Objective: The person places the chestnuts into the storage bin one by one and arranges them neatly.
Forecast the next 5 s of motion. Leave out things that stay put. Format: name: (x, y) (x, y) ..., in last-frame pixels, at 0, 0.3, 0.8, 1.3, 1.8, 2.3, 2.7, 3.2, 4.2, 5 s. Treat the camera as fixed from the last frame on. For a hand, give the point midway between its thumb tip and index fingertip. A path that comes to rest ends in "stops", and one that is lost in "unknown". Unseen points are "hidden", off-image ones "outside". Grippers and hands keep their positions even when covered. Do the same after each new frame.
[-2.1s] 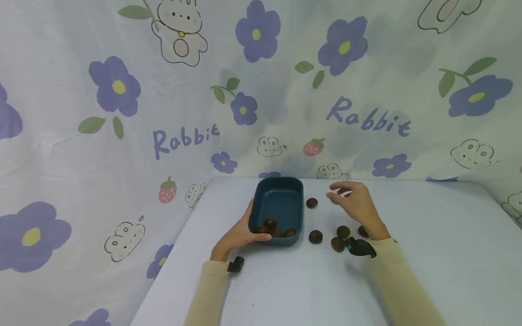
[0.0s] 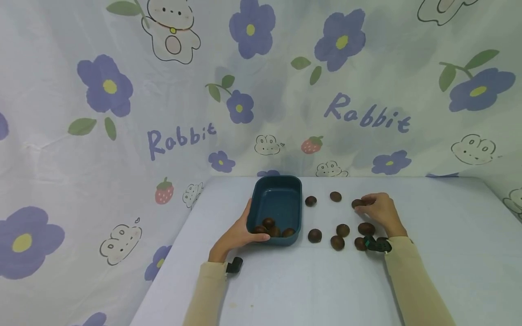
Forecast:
brown chestnut: (358, 204) (356, 201) (339, 199) (312, 201) (297, 207) (285, 213) (282, 216) (282, 218) (281, 222) (282, 223)
right hand: (352, 205) (350, 202) (331, 200) (307, 202) (290, 208) (276, 213) (274, 217) (274, 220) (272, 224) (325, 195)

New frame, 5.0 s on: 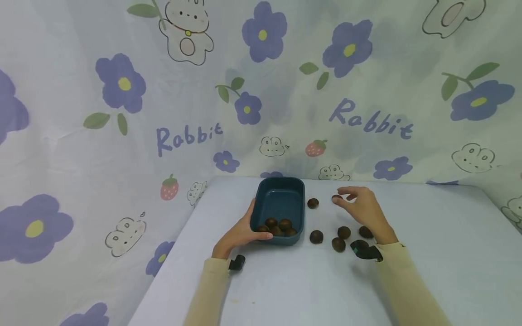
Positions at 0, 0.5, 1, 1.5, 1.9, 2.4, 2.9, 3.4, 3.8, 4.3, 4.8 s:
brown chestnut: (365, 232) (365, 232) (368, 230) (366, 229) (364, 223) (356, 215) (341, 206) (326, 199) (311, 200) (298, 206) (294, 213)
right hand: (328, 197) (354, 213) (359, 226) (361, 230) (358, 227) (349, 217) (336, 207) (322, 200) (305, 202) (291, 207) (286, 215)

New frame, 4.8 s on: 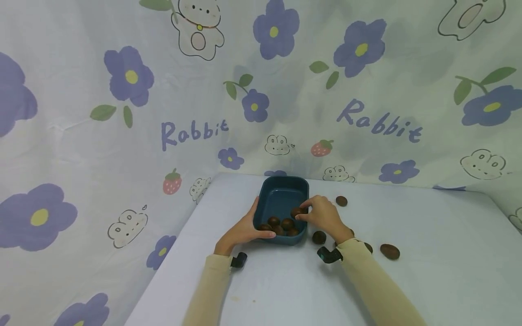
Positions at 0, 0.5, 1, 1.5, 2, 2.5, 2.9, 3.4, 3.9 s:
brown chestnut: (299, 213) (298, 216) (295, 220) (294, 222) stops
right hand: (290, 214) (288, 219) (286, 223) (284, 224) (283, 225) (284, 222) (304, 210) (355, 210) (387, 235)

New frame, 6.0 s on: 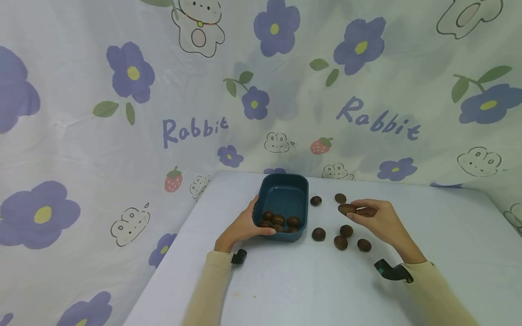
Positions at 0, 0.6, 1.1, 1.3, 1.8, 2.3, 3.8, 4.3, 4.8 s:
brown chestnut: (347, 209) (313, 196) (290, 198) (285, 200) (281, 205) (281, 210) stops
right hand: (342, 211) (306, 198) (283, 199) (279, 201) (274, 206) (273, 210) (328, 185) (350, 199) (343, 219)

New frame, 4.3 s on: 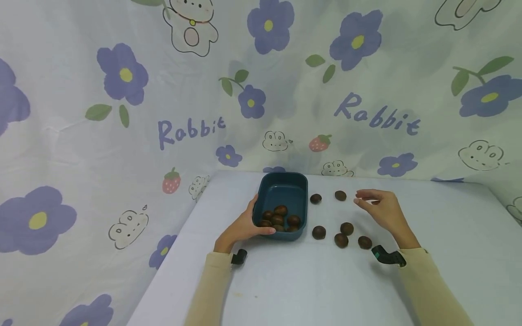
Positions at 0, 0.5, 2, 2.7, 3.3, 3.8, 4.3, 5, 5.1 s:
brown chestnut: (347, 228) (347, 228) (345, 222) (331, 208) (312, 201) (299, 204) (294, 208) (290, 211) (289, 211)
right hand: (349, 197) (342, 217) (338, 224) (325, 209) (304, 203) (291, 204) (285, 209) (280, 212) (279, 211)

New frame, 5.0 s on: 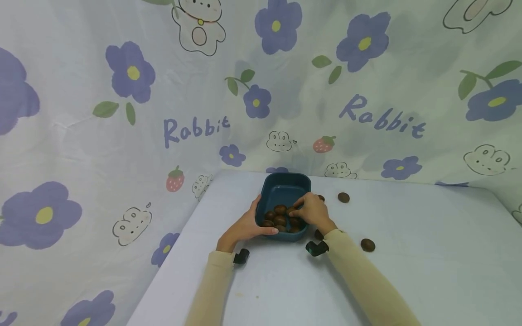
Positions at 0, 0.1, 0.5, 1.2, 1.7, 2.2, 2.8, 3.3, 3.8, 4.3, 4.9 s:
brown chestnut: (319, 235) (319, 235) (319, 235) (319, 235) (319, 235) (319, 235) (321, 233) (322, 233) (321, 231) (319, 224) (317, 215)
right hand: (283, 212) (282, 212) (281, 212) (306, 200) (318, 216) (316, 230) (315, 235) (314, 236) (314, 234) (312, 228) (310, 217)

